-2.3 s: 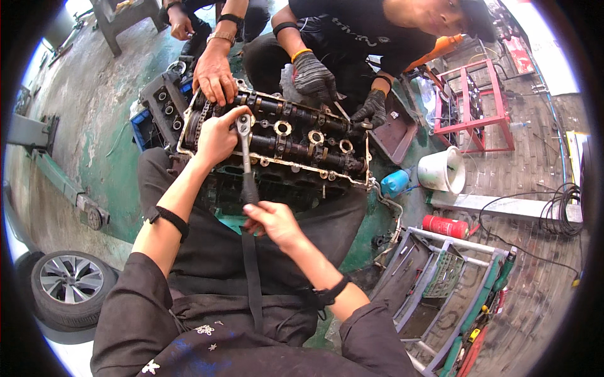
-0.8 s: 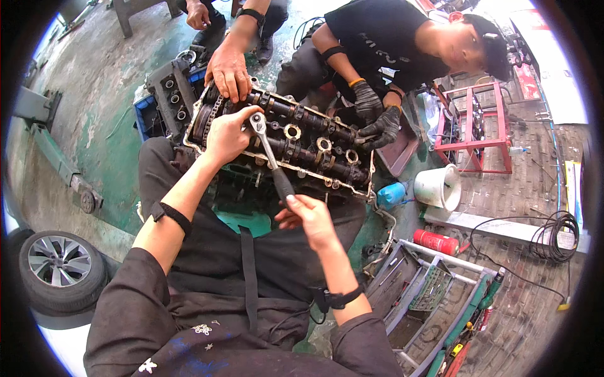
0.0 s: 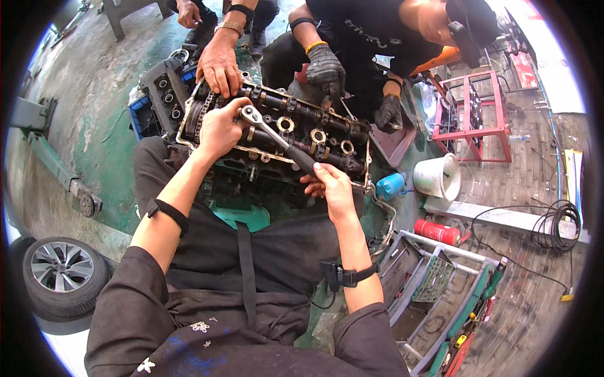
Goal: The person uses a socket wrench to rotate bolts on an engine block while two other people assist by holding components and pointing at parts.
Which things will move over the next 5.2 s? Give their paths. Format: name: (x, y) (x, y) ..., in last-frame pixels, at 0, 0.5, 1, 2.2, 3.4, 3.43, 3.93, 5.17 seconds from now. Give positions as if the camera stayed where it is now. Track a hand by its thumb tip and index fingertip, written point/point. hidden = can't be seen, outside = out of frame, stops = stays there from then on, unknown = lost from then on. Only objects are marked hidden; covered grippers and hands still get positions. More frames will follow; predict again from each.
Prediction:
chrome ratchet wrench with black grip: (286, 146) (232, 162) (290, 142) (280, 154) (253, 163) (251, 164) (260, 155) (294, 147)
right hand: (316, 164)/(307, 168) (218, 198)/(216, 208) (326, 162)/(315, 174) (303, 175)/(295, 189) (259, 194)/(261, 210) (252, 195)/(255, 211) (269, 187)/(266, 196) (318, 163)/(315, 170)

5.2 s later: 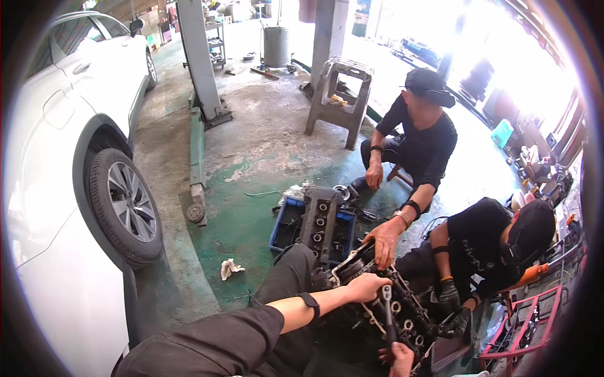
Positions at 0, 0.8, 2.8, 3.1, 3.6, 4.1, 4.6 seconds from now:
chrome ratchet wrench with black grip: (390, 322) (345, 298) hidden (384, 328) (372, 320) (348, 301) (365, 315)
left hand: (375, 289)/(391, 281) (366, 265)/(382, 264) (389, 292)/(386, 287) (387, 291)/(385, 289) (385, 293)/(383, 288) (384, 285)/(382, 284) (384, 280)/(379, 279)
right hand: (395, 341)/(389, 344) (333, 309)/(326, 310) (353, 306)/(346, 301) (383, 329)/(378, 330) (366, 322)/(364, 324) (339, 298)/(334, 302) (363, 320)/(356, 326)

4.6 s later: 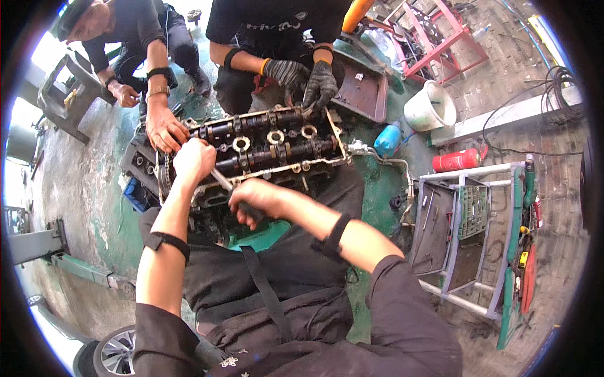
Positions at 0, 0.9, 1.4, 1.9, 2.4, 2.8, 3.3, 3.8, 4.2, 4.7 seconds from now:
chrome ratchet wrench with black grip: (230, 188) (230, 181) (192, 199) (231, 187) (210, 201) (204, 198) (232, 191) (206, 204) (247, 172) (223, 198)
left hand: (204, 148)/(204, 150) (202, 148)/(199, 151) (205, 148)/(205, 148) (206, 146)/(201, 150) (209, 150)/(204, 151) (208, 150)/(206, 150) (216, 148)/(208, 152) (216, 146)/(209, 148) (217, 142)/(212, 148) (221, 143)/(217, 146)
right hand: (227, 198)/(233, 207) (228, 188)/(232, 193) (183, 202)/(184, 212) (229, 193)/(232, 199) (202, 207)/(204, 216) (192, 209)/(197, 217) (227, 201)/(232, 204) (190, 210)/(193, 207) (249, 181)/(254, 183) (211, 206)/(214, 209)

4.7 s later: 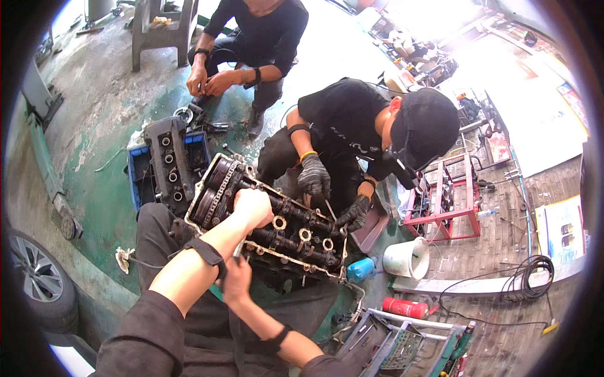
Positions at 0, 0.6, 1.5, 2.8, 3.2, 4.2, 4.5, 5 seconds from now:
chrome ratchet wrench with black grip: (238, 250) (269, 243) (252, 246) (256, 246) (264, 251) (280, 260) (279, 262) (263, 234)
left hand: (264, 207)/(258, 205) (266, 197)/(252, 197) (265, 196)/(259, 192) (263, 193)/(257, 191) (266, 198)/(265, 193) (268, 197)/(261, 196) (268, 197)/(260, 196) (262, 193)/(260, 191)
right hand: (226, 251)/(224, 253) (273, 251)/(267, 258) (243, 254)/(243, 257) (256, 254)/(254, 258) (210, 237)/(212, 234) (217, 218)/(217, 198) (225, 226)/(223, 213) (243, 273)/(249, 248)

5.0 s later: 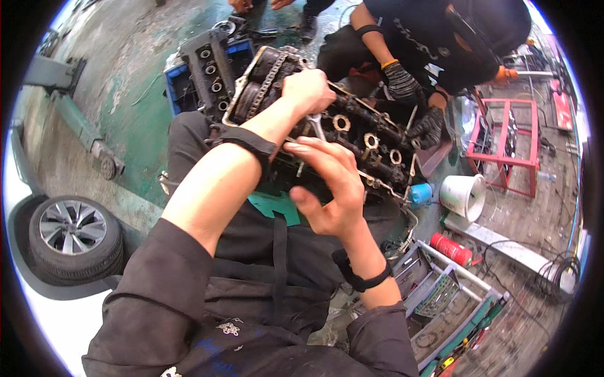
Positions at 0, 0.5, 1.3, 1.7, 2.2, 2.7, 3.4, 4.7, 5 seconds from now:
chrome ratchet wrench with black grip: (323, 139) (327, 161) (272, 142) (307, 141) (298, 149) (281, 144) (264, 137) (325, 151) (316, 152)
left hand: (323, 91)/(320, 90) (330, 97)/(324, 93) (317, 100)/(311, 95) (310, 84)/(303, 83) (322, 96)/(316, 93) (317, 94)/(314, 94) (316, 100)/(316, 94) (320, 98)/(319, 93) (321, 98)/(321, 95)
right hand: (294, 184)/(305, 150) (318, 177)/(306, 180) (259, 148)/(257, 157) (312, 152)/(304, 156) (292, 160)/(295, 169) (274, 153)/(275, 158) (250, 143)/(254, 148) (310, 162)/(309, 165) (304, 163)/(303, 168)

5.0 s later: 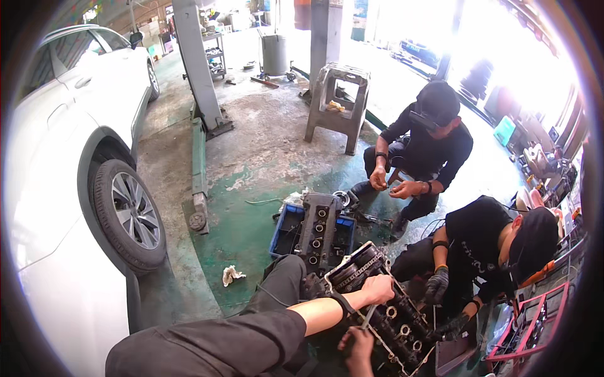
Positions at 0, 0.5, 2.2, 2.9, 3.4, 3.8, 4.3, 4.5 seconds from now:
chrome ratchet wrench with black grip: (365, 322) (345, 305) (372, 322) (342, 307) (365, 321) (350, 314) (385, 329) (372, 326)
left hand: (387, 288)/(387, 287) (388, 297)/(388, 292) (398, 286)/(386, 286) (394, 295)/(384, 290) (395, 288)/(385, 289) (397, 304)/(388, 297) (400, 288)/(398, 284) (396, 292)/(394, 287)
right hand: (354, 325)/(351, 329) (335, 297)/(330, 297) (374, 325)/(366, 329) (330, 303)/(324, 308) (361, 327)/(355, 337) (339, 310)/(333, 314) (378, 334)/(373, 338) (366, 330)/(359, 337)

